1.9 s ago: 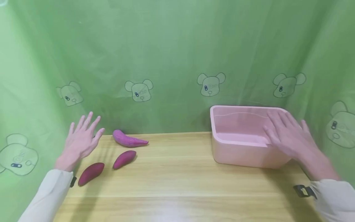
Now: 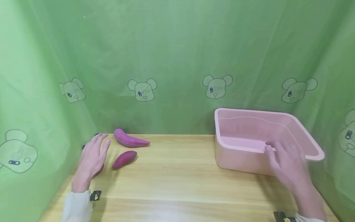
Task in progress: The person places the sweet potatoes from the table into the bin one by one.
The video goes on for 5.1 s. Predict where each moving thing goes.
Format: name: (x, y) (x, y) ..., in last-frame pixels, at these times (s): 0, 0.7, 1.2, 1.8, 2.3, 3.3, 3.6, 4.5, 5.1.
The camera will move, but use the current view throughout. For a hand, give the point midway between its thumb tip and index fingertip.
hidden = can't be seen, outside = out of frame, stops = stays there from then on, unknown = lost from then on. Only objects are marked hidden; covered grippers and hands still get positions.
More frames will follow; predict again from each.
pink plastic bin: (262, 141) (262, 141) (262, 141) (254, 138) (251, 136) stops
left hand: (118, 137) (122, 142) (123, 143) unknown
right hand: (275, 145) (270, 149) (270, 151) (263, 148) (260, 144) stops

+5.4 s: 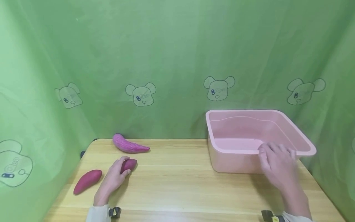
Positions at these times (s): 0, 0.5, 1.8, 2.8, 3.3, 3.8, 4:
short dark purple sweet potato: (126, 166) (126, 165) (126, 159) (126, 157) (125, 155) stops
left hand: (139, 162) (139, 161) (138, 155) (138, 152) unknown

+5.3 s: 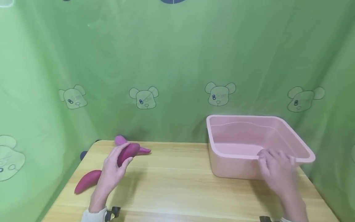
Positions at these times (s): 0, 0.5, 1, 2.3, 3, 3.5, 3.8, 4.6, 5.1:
short dark purple sweet potato: (128, 154) (129, 152) (134, 151) (144, 149) (151, 149) (154, 148) (157, 148) (162, 147) (166, 147)
left hand: (140, 149) (142, 148) (146, 146) (158, 145) (164, 145) (167, 144) (169, 144) (175, 143) unknown

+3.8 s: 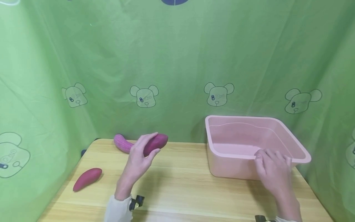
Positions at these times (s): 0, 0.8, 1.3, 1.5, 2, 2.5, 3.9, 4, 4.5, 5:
short dark purple sweet potato: (155, 144) (160, 144) (165, 143) (166, 143) (171, 143) (175, 142) (193, 147) (194, 147) (200, 146) (205, 146)

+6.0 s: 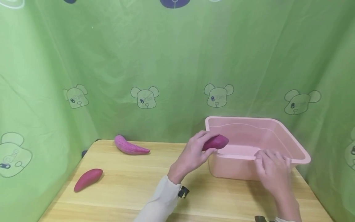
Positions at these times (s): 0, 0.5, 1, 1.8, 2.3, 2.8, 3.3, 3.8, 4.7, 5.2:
short dark purple sweet potato: (215, 144) (217, 141) (223, 139) (230, 141) (231, 140) (232, 144) (228, 149) (238, 150) stops
left hand: (225, 141) (227, 139) (233, 137) (240, 138) (240, 138) (241, 142) (243, 145) (240, 143) (231, 145) (226, 148)

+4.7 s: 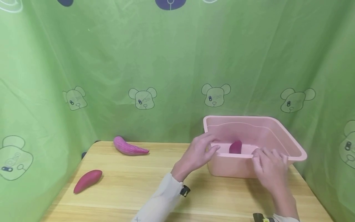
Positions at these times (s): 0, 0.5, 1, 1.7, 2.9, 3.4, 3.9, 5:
left hand: (228, 144) (223, 147) (216, 146) (200, 146) (181, 148) (173, 148) (164, 146) (146, 148)

